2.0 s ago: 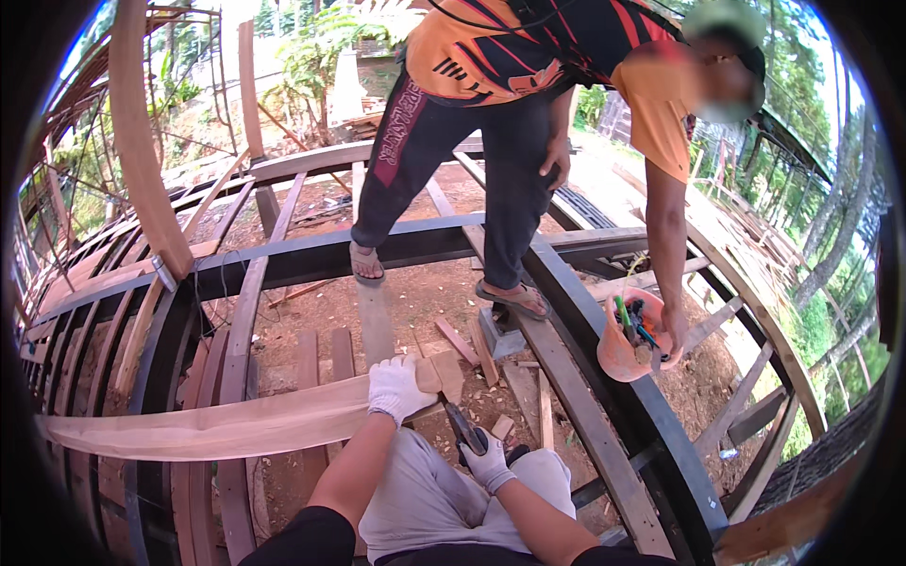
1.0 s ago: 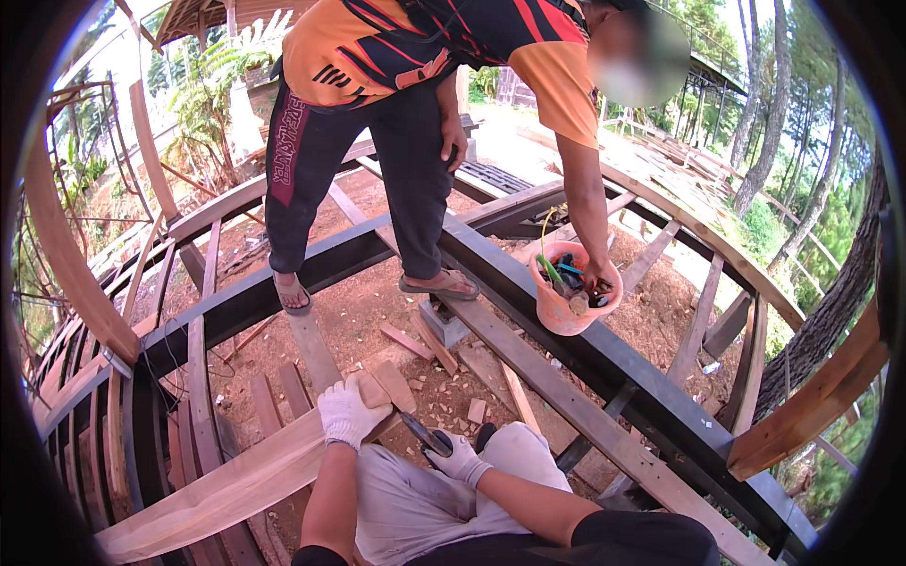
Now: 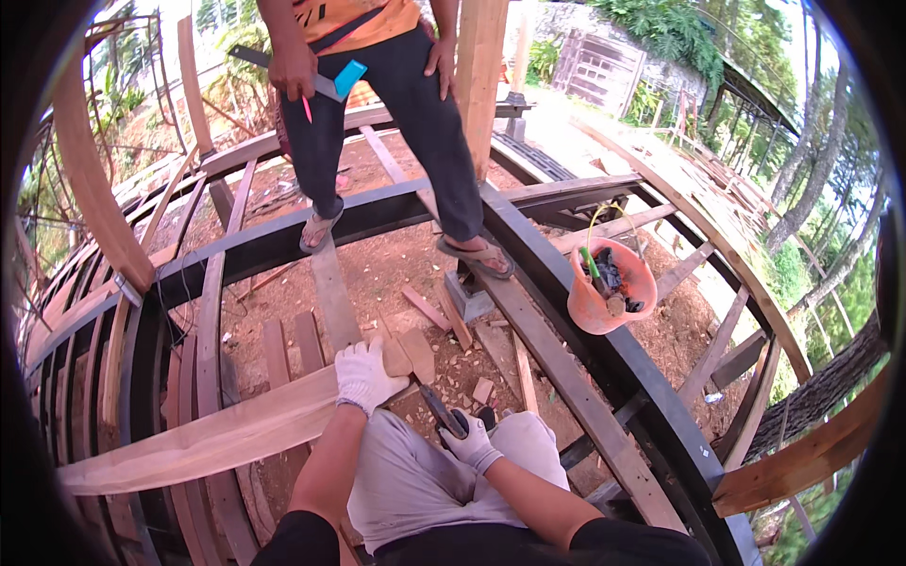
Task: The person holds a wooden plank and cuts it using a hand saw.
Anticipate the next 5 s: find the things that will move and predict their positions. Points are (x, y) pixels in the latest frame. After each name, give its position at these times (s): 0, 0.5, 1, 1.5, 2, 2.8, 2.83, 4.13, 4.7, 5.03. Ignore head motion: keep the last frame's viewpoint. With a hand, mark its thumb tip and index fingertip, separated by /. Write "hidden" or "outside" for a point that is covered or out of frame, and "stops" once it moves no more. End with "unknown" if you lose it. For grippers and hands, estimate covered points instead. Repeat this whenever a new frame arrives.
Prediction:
hand saw: (435, 403) (431, 392) (420, 367) (419, 365) (434, 384) (428, 384) (435, 395) (464, 406) (448, 404) (449, 412)
long wooden plank: (248, 430) (244, 425) (245, 404) (245, 403) (247, 403) (247, 409) (248, 409) (209, 434) (239, 420) (255, 411)
left hand: (405, 381)/(378, 341) (401, 374)/(376, 337) (389, 351)/(367, 316) (391, 349)/(368, 319) (391, 352)/(367, 319) (391, 356)/(367, 323) (390, 357)/(366, 323) (392, 361)/(368, 335) stops
right hand: (438, 429)/(445, 421) (444, 423)/(450, 417) (433, 397)/(439, 392) (435, 398)/(442, 395) (459, 423)/(461, 416) (451, 421)/(454, 417) (459, 433)/(461, 429) (485, 438)/(494, 418) (475, 442)/(479, 432) (473, 450)/(476, 442)

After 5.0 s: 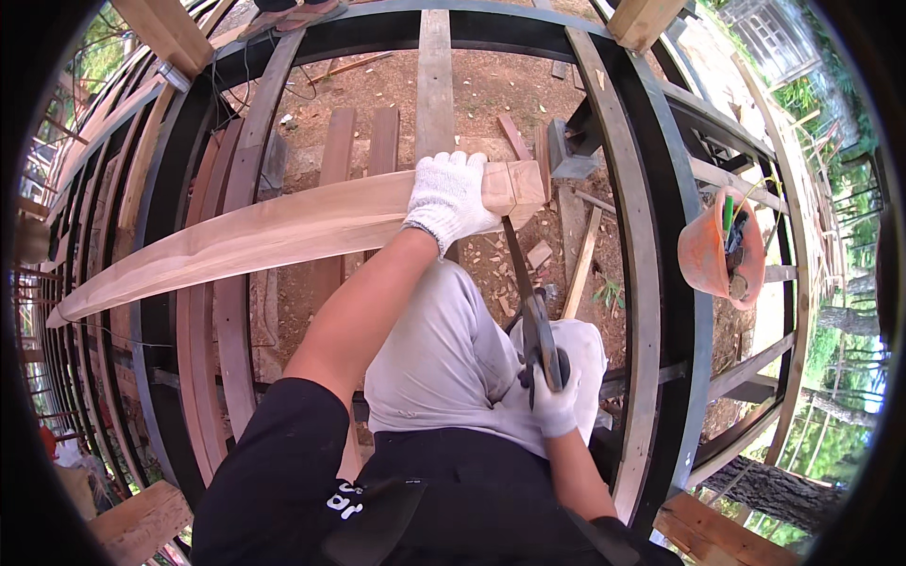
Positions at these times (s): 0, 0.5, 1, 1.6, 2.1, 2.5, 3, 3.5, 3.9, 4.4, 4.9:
hand saw: (531, 300) (521, 278) (523, 258) (518, 289) (529, 264) (525, 248) (519, 253) (526, 269) (533, 327) (530, 327) (532, 316)
long wooden plank: (290, 229) (314, 226) (292, 224) (280, 225) (295, 222) (303, 219) (300, 227) (293, 223) stops
right hand: (536, 358)/(543, 349) (519, 330)/(529, 319) (518, 310)/(526, 303) (525, 350)/(536, 336) (527, 321)/(535, 314) (514, 281)/(525, 280) (514, 293)/(524, 286) (533, 318)/(542, 312) (534, 386)/(540, 375) (528, 388)/(533, 377) (529, 377)/(534, 368)

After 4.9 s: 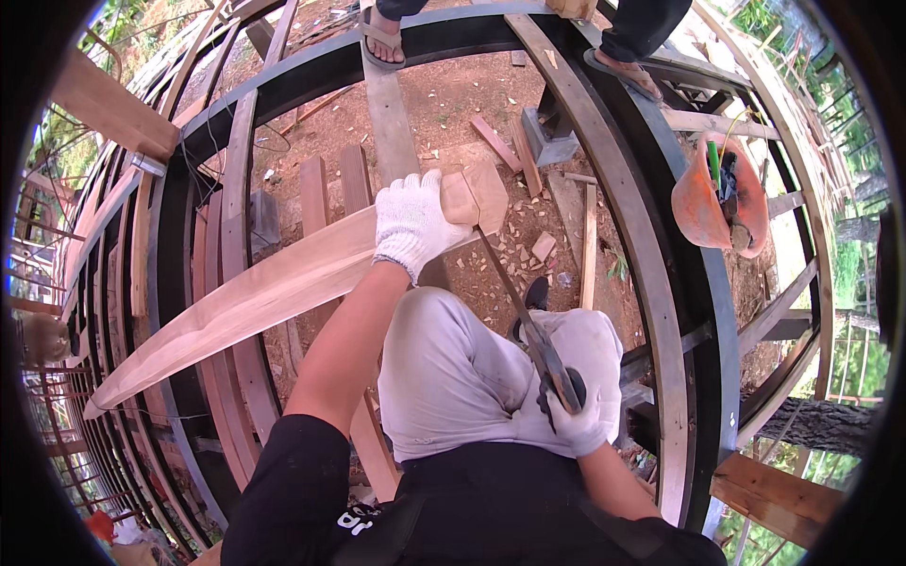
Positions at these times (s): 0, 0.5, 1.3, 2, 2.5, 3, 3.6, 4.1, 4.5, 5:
hand saw: (528, 323) (487, 262) (529, 343) (502, 244) (502, 252) (510, 274) (500, 252) (505, 255) (529, 316) (532, 328)
long wooden plank: (276, 287) (264, 302) (321, 280) (278, 290) (281, 290) (284, 288) (273, 296) (282, 292) stops
left hand: (461, 231)/(434, 182) (476, 225)/(447, 164) (496, 223)/(465, 176) (504, 203)/(473, 172) (488, 194)/(464, 186) (485, 191)/(466, 183) (483, 187)/(468, 181) (478, 186)/(466, 184) stops
right hand: (537, 382)/(541, 373) (482, 292)/(497, 284) (523, 373)/(532, 360) (503, 285)/(519, 275) (502, 294)/(512, 285) (509, 314)/(520, 303) (506, 293)/(517, 288) (518, 297)/(526, 288) (551, 375)/(556, 359) (549, 393)/(552, 380)

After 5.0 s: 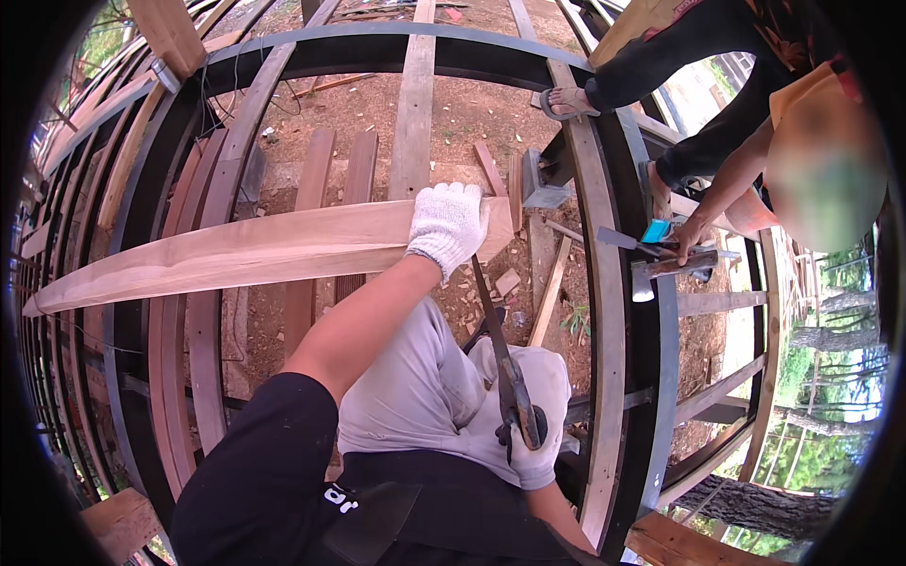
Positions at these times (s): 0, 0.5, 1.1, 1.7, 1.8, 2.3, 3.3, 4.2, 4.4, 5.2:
hand saw: (501, 348) (499, 348) (499, 351) (490, 330) (493, 281) (493, 287) (485, 314) (500, 273) stops
long wooden plank: (266, 249) (285, 245) (274, 247) (271, 251) (286, 244) (273, 247) (254, 250) (198, 263) stops
left hand: (483, 207)/(472, 200) (482, 207)/(473, 198) (482, 205)/(470, 199) (481, 204)/(470, 200) (487, 206)/(474, 202) (490, 204)/(478, 201) (478, 196)/(467, 192) (496, 217)/(482, 201) stops
right hand: (505, 412)/(509, 400) (497, 409)/(504, 397) (500, 405)/(507, 390) (492, 376)/(499, 364) (483, 325)/(494, 315) (496, 334)/(503, 331) (489, 370)/(506, 353) (494, 298)/(509, 282) stops

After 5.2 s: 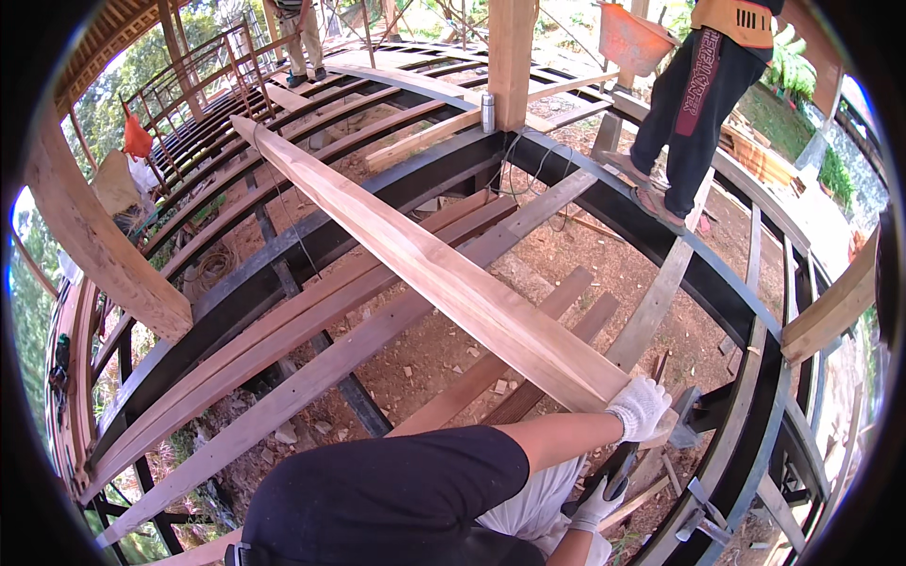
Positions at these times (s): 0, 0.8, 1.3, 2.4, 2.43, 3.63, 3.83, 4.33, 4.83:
hand saw: (623, 461) (622, 461) (619, 464) (616, 452) (615, 453) (587, 509) (629, 459) (619, 464) (616, 470)
long wooden plank: (442, 275) (441, 274) (443, 277) (496, 313) (500, 314) (516, 321) (498, 307) (451, 278) (434, 270)
left hand: (664, 422)/(658, 404) (662, 420)/(657, 404) (662, 421)/(658, 404) (645, 430)/(662, 396) (635, 428)/(659, 391) (627, 422)/(651, 382) (643, 427)/(652, 394) (634, 425)/(649, 393) (629, 423)/(646, 390)
right hand: (602, 475)/(622, 472) (602, 474)/(620, 471) (602, 475)/(619, 472) (599, 470)/(610, 471) (597, 468)/(606, 468) (548, 552)/(564, 551) (607, 480)/(628, 483) (602, 487)/(622, 490) (586, 519)/(595, 523)

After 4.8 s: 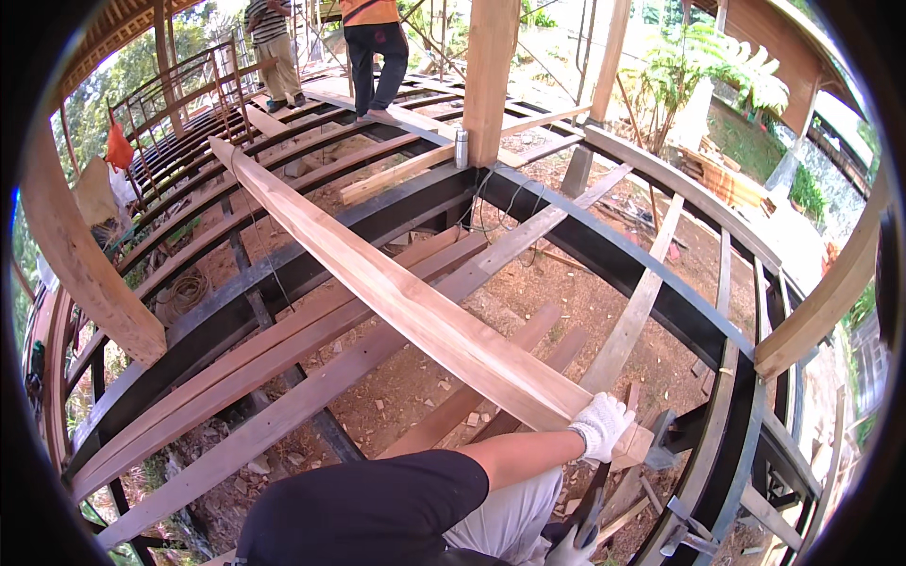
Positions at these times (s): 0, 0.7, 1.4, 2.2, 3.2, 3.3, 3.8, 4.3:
hand saw: (596, 495) (608, 485) (586, 513) (606, 487) (598, 492) stops
right hand: (568, 543)/(578, 546) (591, 507)/(608, 508) (575, 544)/(587, 539) (590, 513)/(607, 513) (574, 515)/(595, 516) stops

